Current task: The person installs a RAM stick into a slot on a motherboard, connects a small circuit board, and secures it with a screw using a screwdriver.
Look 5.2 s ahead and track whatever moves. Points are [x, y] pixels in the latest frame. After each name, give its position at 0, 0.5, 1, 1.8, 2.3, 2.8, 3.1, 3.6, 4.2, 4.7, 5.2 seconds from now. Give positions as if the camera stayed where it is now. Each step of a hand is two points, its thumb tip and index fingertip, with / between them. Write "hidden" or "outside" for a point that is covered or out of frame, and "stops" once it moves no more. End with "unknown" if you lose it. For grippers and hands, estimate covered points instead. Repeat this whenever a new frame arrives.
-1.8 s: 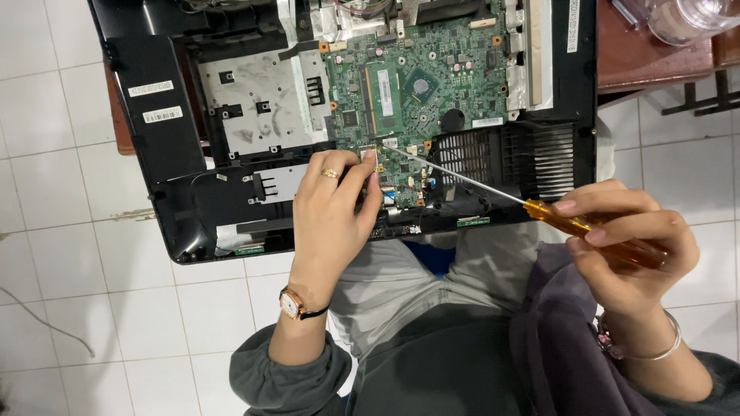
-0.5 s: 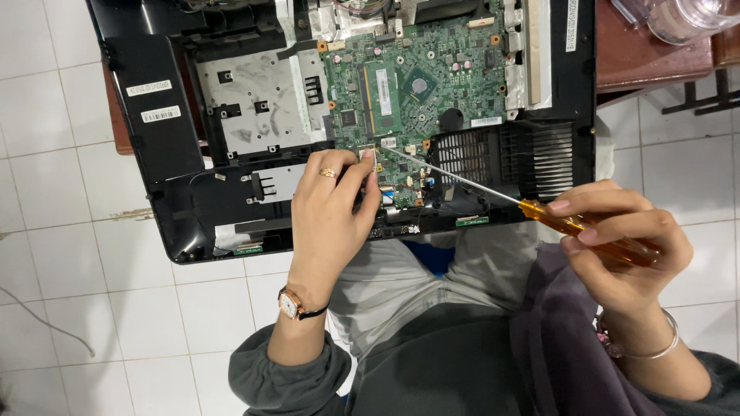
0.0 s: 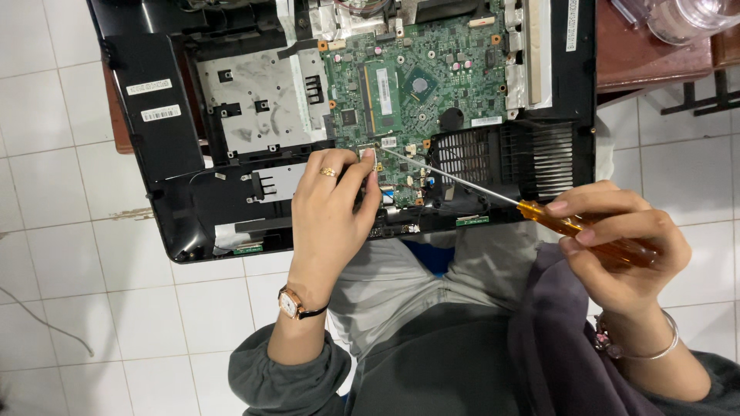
long screwdriver with orange handle: [550, 217] [554, 216] [557, 219] [556, 219] [554, 226] [564, 242] [590, 250] [598, 260] [601, 252] [597, 250] [603, 229]
left hand: [371, 169]/[372, 159] [372, 168]/[372, 158] [372, 168]/[372, 158] [373, 170]/[373, 158] [375, 167]/[369, 165] [369, 166]/[379, 153] [377, 179]/[381, 173] [384, 190]/[389, 188] [386, 195]/[395, 193] [390, 197]/[401, 190] [392, 200]/[384, 168]
right hand: [567, 233]/[593, 238] [573, 233]/[597, 235] [577, 236]/[604, 236] [572, 237]/[601, 235] [572, 244]/[606, 243] [582, 260]/[609, 259] [615, 270]/[643, 265] [628, 282]/[658, 280] [635, 272]/[654, 264] [629, 269]/[649, 258] [641, 249]/[662, 230]

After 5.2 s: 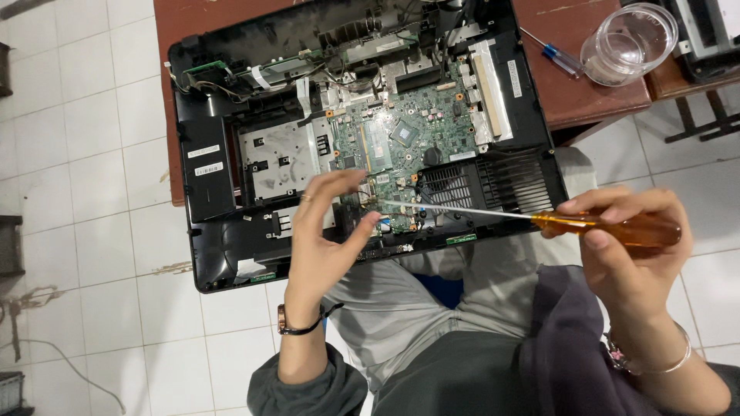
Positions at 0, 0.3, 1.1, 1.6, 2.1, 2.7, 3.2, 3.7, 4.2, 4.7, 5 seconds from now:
long screwdriver with orange handle: [561, 222] [565, 187] [477, 138] [444, 136] [403, 135] [343, 103] [334, 115] [373, 125] [375, 122] [361, 122] [355, 135]
left hand: [374, 211]/[365, 184] [375, 212]/[369, 194] [380, 216]/[371, 195] [376, 215]/[371, 197] [374, 218]/[369, 199] [374, 220]/[372, 203] stops
right hand: [595, 232]/[612, 216] [608, 186]/[652, 165] [486, 137]/[522, 98] [441, 139]/[462, 95] [365, 146]/[392, 120] [349, 113]/[311, 85] [352, 90]/[287, 55] [327, 61]/[376, 61] [344, 93]/[430, 67] [341, 100]/[387, 75] [346, 118]/[379, 96]

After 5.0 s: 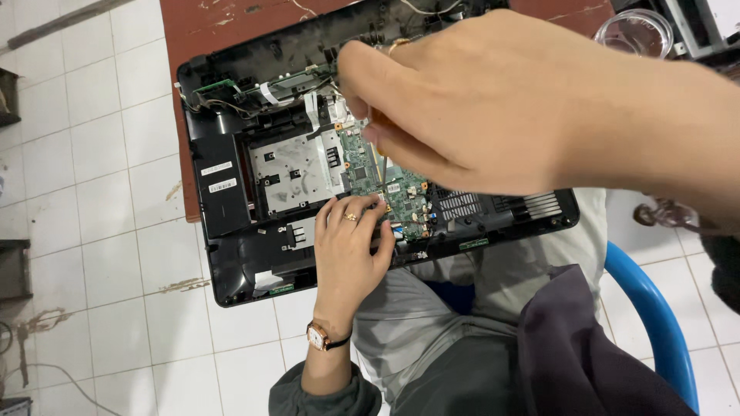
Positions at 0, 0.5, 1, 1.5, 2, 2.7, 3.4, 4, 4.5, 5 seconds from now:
long screwdriver with orange handle: [379, 139] [387, 131] [402, 132] [403, 141] [374, 128] [388, 161] [381, 137] [377, 139] [387, 146] [380, 140]
right hand: [370, 122]/[403, 100] [374, 108]/[426, 71] [384, 111]/[466, 81] [375, 115]/[455, 82] [360, 131]/[415, 97] [356, 127]/[433, 102] [370, 144]/[437, 106] [391, 150]/[410, 124] [376, 153]/[439, 126] [371, 143]/[419, 111]

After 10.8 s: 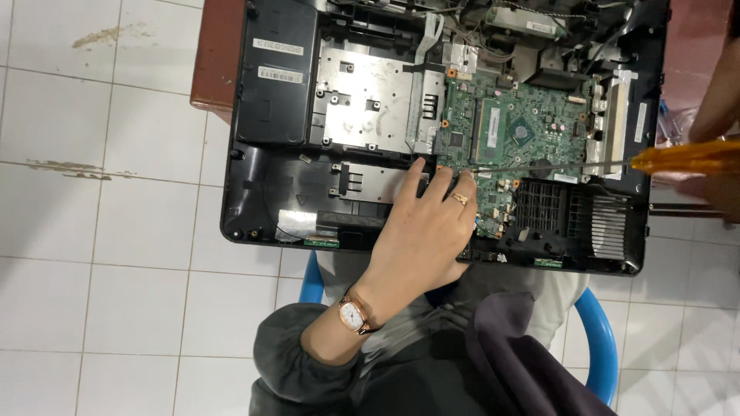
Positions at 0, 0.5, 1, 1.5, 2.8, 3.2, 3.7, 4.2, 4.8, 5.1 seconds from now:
long screwdriver with orange handle: hidden hidden [645, 145] [680, 119] outside [715, 121] [666, 138] [711, 125] [697, 123] outside
left hand: [454, 239]/[470, 191] [466, 266]/[467, 193] [465, 267]/[470, 192] [458, 263]/[465, 184] stops

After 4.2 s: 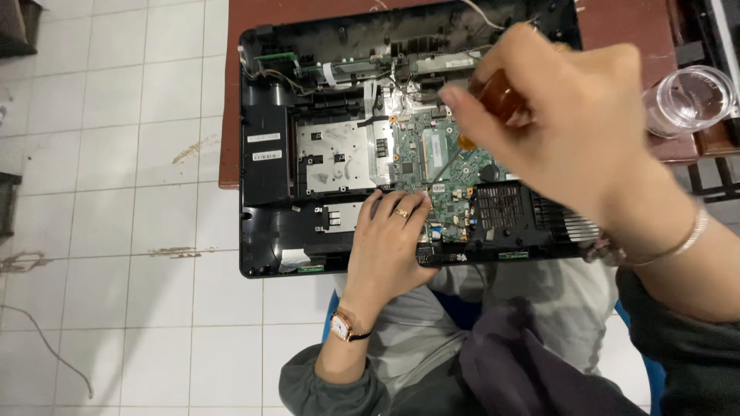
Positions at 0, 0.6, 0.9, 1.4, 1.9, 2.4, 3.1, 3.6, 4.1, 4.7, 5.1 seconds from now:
long screwdriver with orange handle: [484, 118] [491, 117] [474, 126] [458, 136] [452, 152] [458, 156] [449, 192] [467, 149] [503, 142] [517, 150] [494, 128]
right hand: [442, 96]/[489, 98] [453, 104]/[486, 64] [474, 135]/[417, 69] [448, 157]/[422, 75] [452, 160]/[423, 103] [430, 153]/[425, 116] [426, 195]/[423, 160] [463, 168]/[434, 102] [476, 119]/[468, 88] [454, 140]/[505, 106] [474, 136]/[458, 97]

